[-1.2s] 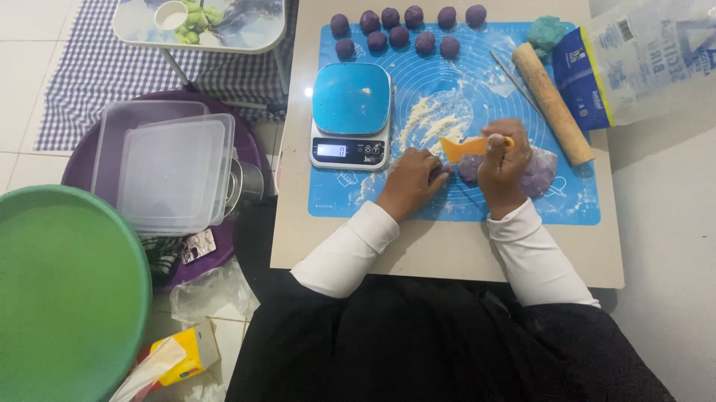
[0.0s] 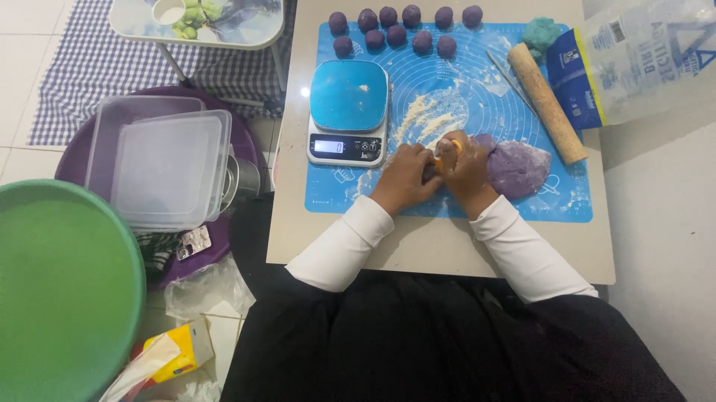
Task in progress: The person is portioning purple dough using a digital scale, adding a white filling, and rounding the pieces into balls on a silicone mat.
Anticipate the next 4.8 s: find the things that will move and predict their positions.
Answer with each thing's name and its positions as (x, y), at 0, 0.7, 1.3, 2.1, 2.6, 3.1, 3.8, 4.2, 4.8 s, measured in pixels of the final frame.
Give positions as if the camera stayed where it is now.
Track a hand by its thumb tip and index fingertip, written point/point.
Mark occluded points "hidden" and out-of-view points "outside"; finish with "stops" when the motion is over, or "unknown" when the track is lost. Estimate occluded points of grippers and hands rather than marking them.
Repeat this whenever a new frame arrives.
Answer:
orange plastic dough scraper: (445, 157) (456, 157) (455, 158) (454, 157) (453, 157) (453, 160) (454, 159) (460, 157) (469, 161)
small cut piece of purple dough: (428, 170) (391, 128) (354, 83) (354, 82) (354, 82) (354, 82) (354, 90) (411, 128) (439, 169)
left hand: (441, 181)/(433, 167) (405, 131)/(394, 114) (357, 104)/(355, 94) (333, 100)/(331, 89) (319, 95)/(322, 86) (278, 101)/(295, 88) (357, 101)/(347, 79) (420, 141)/(419, 129) (446, 175)/(441, 170)
right hand: (445, 139)/(443, 148) (462, 134)/(457, 141) (457, 137)/(454, 142) (456, 138)/(452, 147) (454, 139)/(450, 147) (453, 143)/(450, 143) (455, 139)/(452, 147) (470, 137)/(461, 145) (497, 142)/(480, 145)

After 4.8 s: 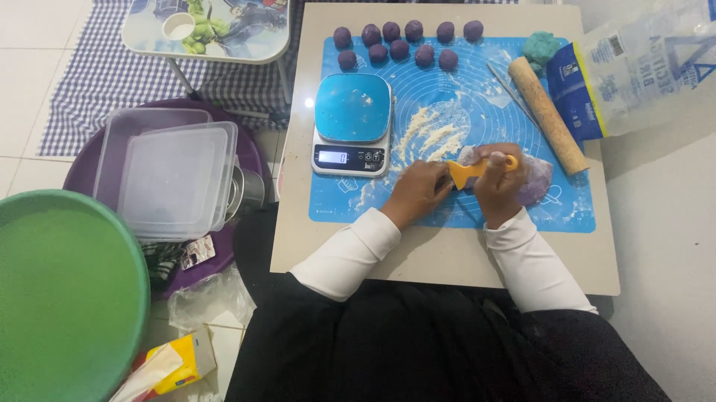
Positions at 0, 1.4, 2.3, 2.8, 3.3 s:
orange plastic dough scraper: (474, 171) (462, 166) stops
small cut piece of purple dough: (444, 179) (359, 110) (350, 107) (350, 107) (374, 118)
left hand: (451, 185)/(446, 180) (364, 113)/(361, 101) (322, 105)/(312, 86) (339, 107)/(322, 84) (386, 126)/(382, 113)
right hand: (502, 152)/(485, 155) (466, 142)/(461, 151) (465, 148)/(459, 149) (463, 147)/(458, 152) (461, 149)/(457, 156)

